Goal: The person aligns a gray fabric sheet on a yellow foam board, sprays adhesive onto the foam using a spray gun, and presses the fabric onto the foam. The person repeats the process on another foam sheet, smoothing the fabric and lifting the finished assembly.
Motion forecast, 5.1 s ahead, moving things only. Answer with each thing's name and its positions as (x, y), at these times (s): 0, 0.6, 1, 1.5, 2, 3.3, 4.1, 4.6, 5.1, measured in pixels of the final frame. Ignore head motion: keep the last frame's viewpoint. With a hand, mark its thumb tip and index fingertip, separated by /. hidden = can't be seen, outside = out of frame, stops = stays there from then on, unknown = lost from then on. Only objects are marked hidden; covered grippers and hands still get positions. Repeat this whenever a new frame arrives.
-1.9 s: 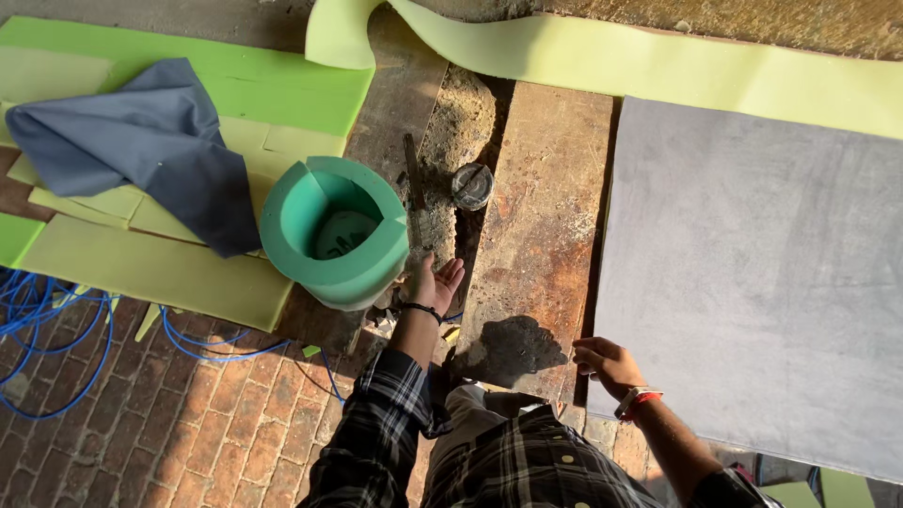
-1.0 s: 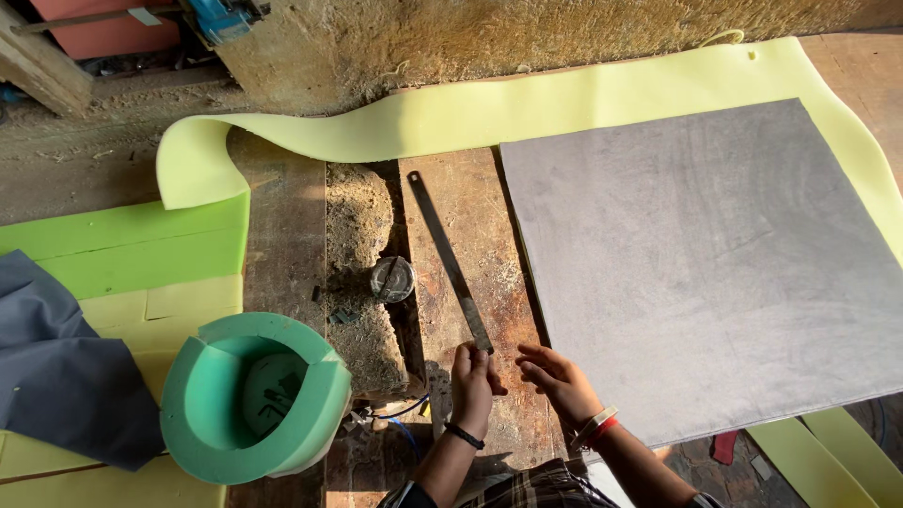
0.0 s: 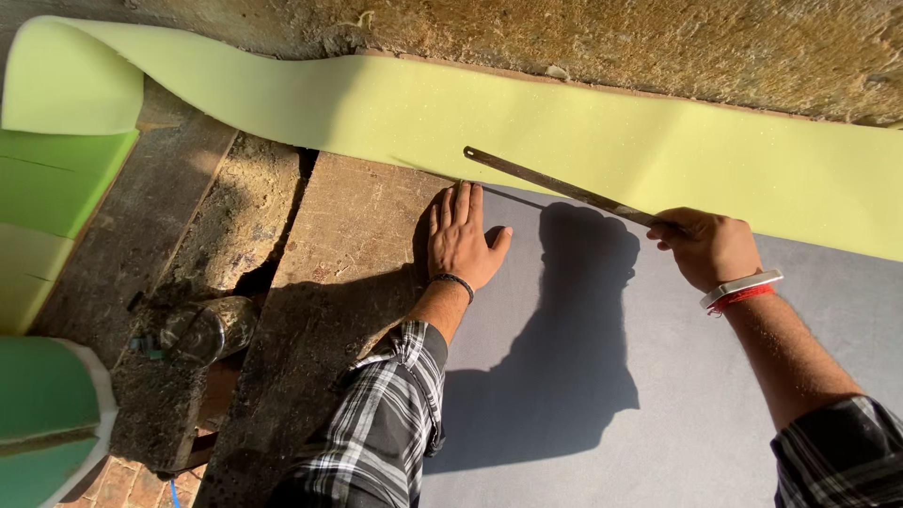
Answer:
metal hacksaw blade: (564, 188) (531, 187) (602, 204) (686, 222) (847, 250) outside outside outside outside
left hand: (507, 230)/(472, 182) (505, 232)/(468, 186) (505, 233)/(469, 188) (527, 242)/(496, 202) (883, 344)/(862, 278) outside outside outside outside
right hand: (658, 230)/(650, 222) (613, 202)/(614, 197) (699, 220)/(694, 218) (803, 237)/(784, 228) outside outside outside outside outside

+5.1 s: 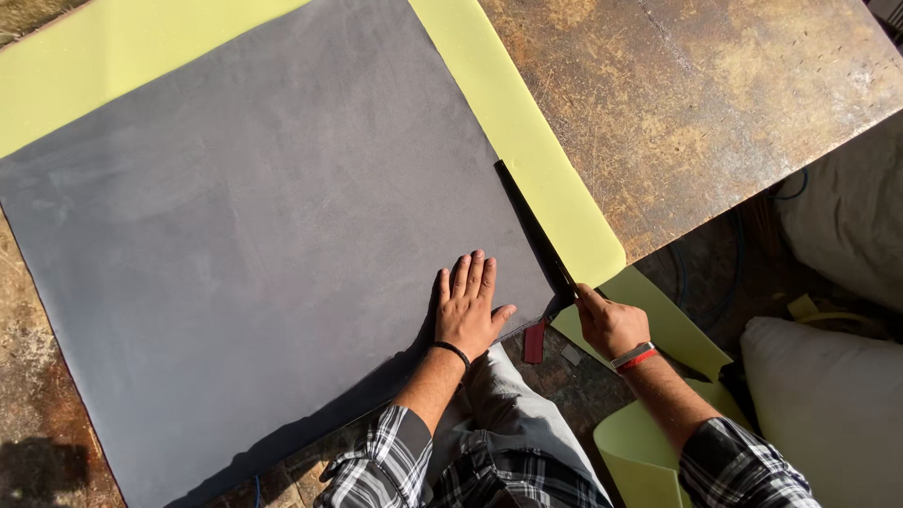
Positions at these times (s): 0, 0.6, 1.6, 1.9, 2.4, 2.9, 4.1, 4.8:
metal hacksaw blade: (539, 233) (624, 379) (424, 81) (414, 99) (309, 4) outside (186, 82) (100, 206)
gray fabric sheet: (268, 233) (268, 233) (252, 251) (272, 237) (263, 234) (248, 220) stops
yellow foam sheet: (141, 49) (141, 49) (296, 442) hidden hidden hidden hidden hidden
long yellow foam strip: hidden hidden outside outside outside outside (158, 1) (158, 1)
left hand: (513, 305)/(489, 255) (416, 353)/(401, 319) (130, 490)/(162, 481) (179, 475)/outside (337, 230)/(279, 195) (358, 213)/(274, 185) (339, 223)/(290, 179) (146, 378)/(109, 355)
right hand: (578, 305)/(576, 286) (660, 416)/(662, 398) (498, 170)/(499, 170) (502, 171)/(502, 169) (441, 137)/(437, 141) outside (385, 172)/(386, 176) (386, 293)/(399, 266)

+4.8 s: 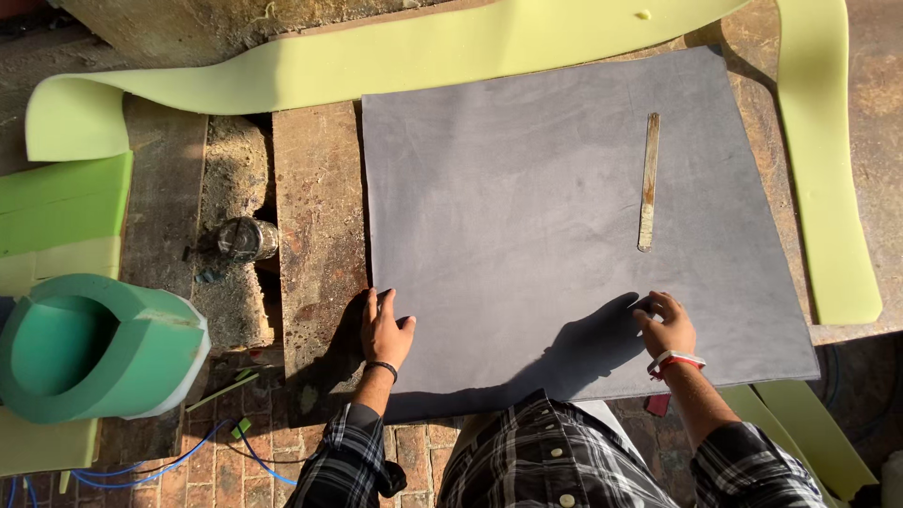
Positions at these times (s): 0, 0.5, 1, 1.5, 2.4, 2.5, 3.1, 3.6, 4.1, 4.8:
gray fabric sheet: (564, 226) (556, 230) (534, 222) (532, 226) (614, 171) (609, 173) (607, 189) stops
metal spray gun: (243, 240) (243, 240) (243, 240) (243, 240) (243, 240) (243, 240) (243, 240) (243, 240) (228, 227) (110, 292)
round spray gun lid: (238, 238) (238, 238) (238, 238) (238, 238) (238, 238) (238, 238) (238, 238) (238, 238) (212, 221) (83, 270)
blue air hose: (190, 454) (190, 454) (190, 454) (190, 454) (190, 454) (190, 454) (190, 454) (190, 454) (190, 454) (267, 400)
left hand: (411, 315)/(392, 287) (377, 266)/(373, 267) (365, 290)/(348, 279) (388, 309)/(375, 302) (530, 337)/(521, 324) (496, 349)/(486, 338) (246, 501)/(275, 443) (192, 475)/(226, 424) (154, 454)/(194, 414) (257, 402)/(247, 379)
right hand: (637, 312)/(652, 292) (692, 354)/(732, 371) (682, 356)/(720, 370) (668, 339)/(692, 334) (716, 236)/(731, 224) (673, 226)/(682, 214) (451, 257)/(444, 262) (332, 265)/(338, 256) (242, 233)/(242, 186) (170, 302)/(204, 212)

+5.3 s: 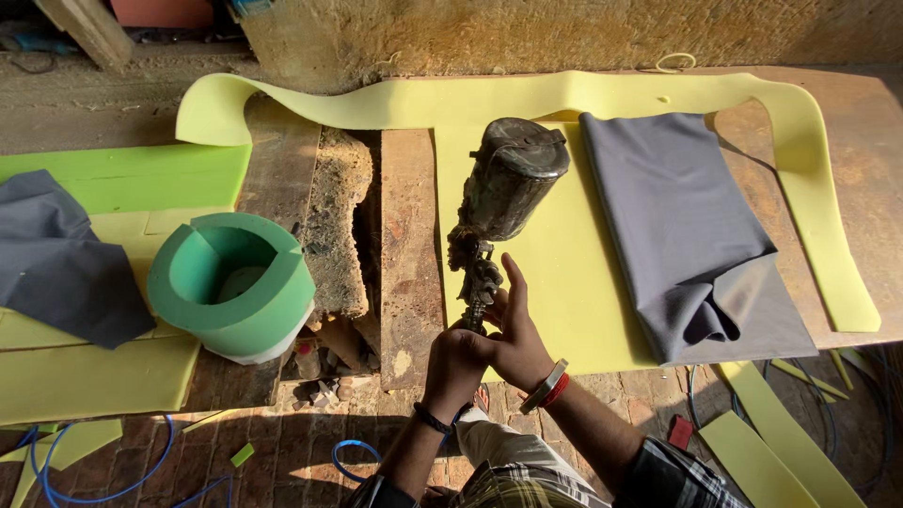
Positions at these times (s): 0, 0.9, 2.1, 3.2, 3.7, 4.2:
metal spray gun: (494, 212) (633, 106) (540, 157) (559, 315) (542, 315) (536, 363)
round spray gun lid: (526, 145) (655, 57) (539, 103) (592, 274) (562, 271) (543, 318)
blue air hose: (353, 449) (580, 316) (576, 370) (531, 439) (526, 389) (535, 441)
left hand: (493, 334)/(481, 340) (527, 345)/(511, 369) (491, 398)/(468, 417) (570, 328)/(550, 235) (546, 330)/(529, 244) (527, 368)/(536, 292)
right hand: (457, 334)/(508, 253) (611, 149)/(612, 151) (533, 208)/(533, 210) (575, 354)/(559, 324) (552, 349)/(536, 318) (540, 404)/(542, 361)

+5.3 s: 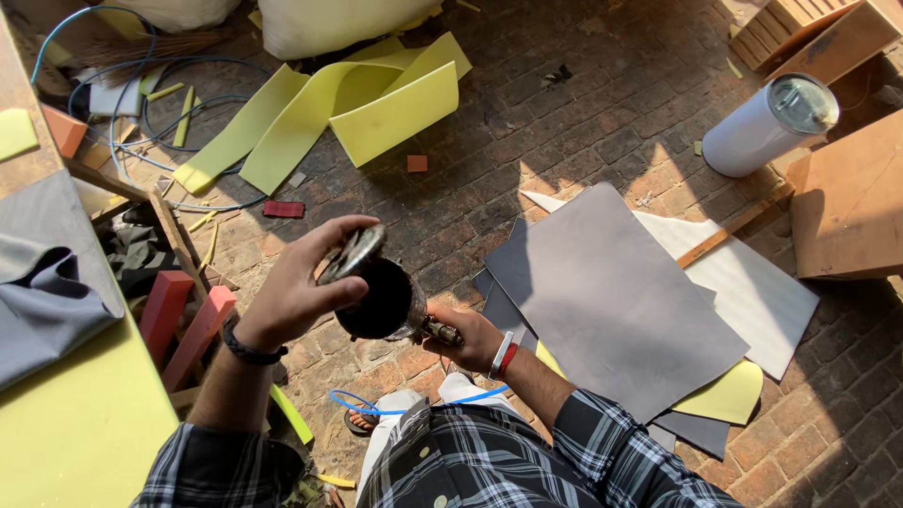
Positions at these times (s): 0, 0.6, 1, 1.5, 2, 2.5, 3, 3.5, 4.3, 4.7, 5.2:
metal spray gun: (402, 310) (417, 318) (417, 362) (555, 371) (643, 397) (820, 503) outside outside outside outside outside
round spray gun lid: (353, 255) outside outside outside hidden hidden hidden hidden hidden hidden hidden
blue air hose: (409, 409) (409, 446) outside outside outside outside outside outside outside outside outside
left hand: (364, 289)/(372, 225) outside outside outside (589, 499)/(583, 456) outside outside outside outside outside (805, 143)/(779, 136)
right hand: (424, 350)/(418, 323) (423, 356)/(418, 332) (423, 415)/(418, 390) (529, 423)/(537, 395) (596, 444)/(613, 417) outside/(762, 499) outside outside outside outside outside

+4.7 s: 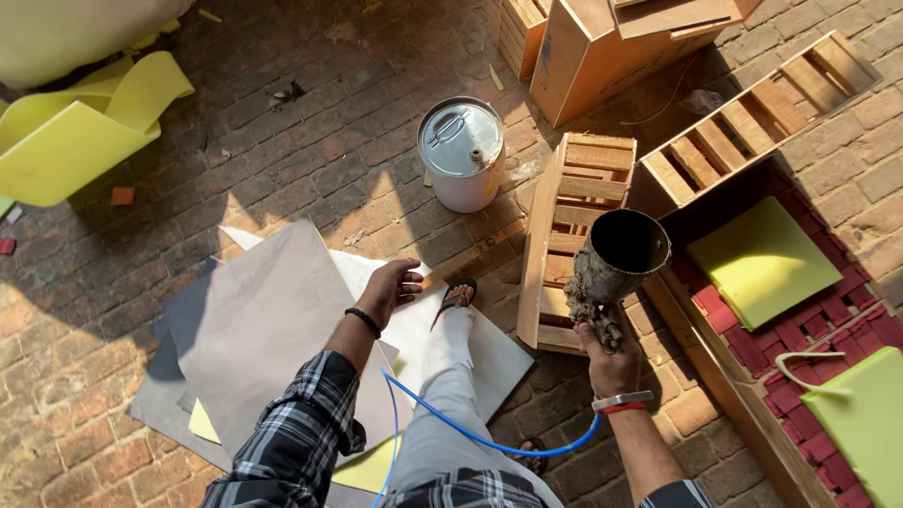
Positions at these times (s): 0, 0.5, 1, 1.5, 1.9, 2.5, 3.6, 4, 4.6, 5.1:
metal spray gun: (610, 271) (560, 230) (550, 327) (586, 384) (651, 413) (722, 486) (622, 471) (608, 503) (599, 494) (592, 476)
blue air hose: (487, 442) (534, 314) (498, 338) (460, 363) (428, 385) (509, 501) outside outside outside outside
large white metal can: (463, 152) (463, 152) (470, 183) (446, 218) (434, 250) (570, 277) (597, 350) (593, 380) (593, 402) (578, 398)
left hand: (415, 257)/(421, 262) (455, 177)/(443, 166) (471, 166)/(463, 171) (449, 195)/(443, 202) (444, 237)/(440, 243) (587, 260)/(570, 270) (622, 387)/(617, 395) (622, 438)/(612, 449) (625, 473)/(618, 473) (621, 480)/(612, 473)
right hand: (583, 325)/(596, 302) (534, 257)/(548, 247) (524, 344)/(537, 340) (551, 391)/(569, 395) (609, 422)/(627, 418) outside/(693, 505) outside/(635, 505) outside outside/(610, 499) (585, 507)/(601, 485)

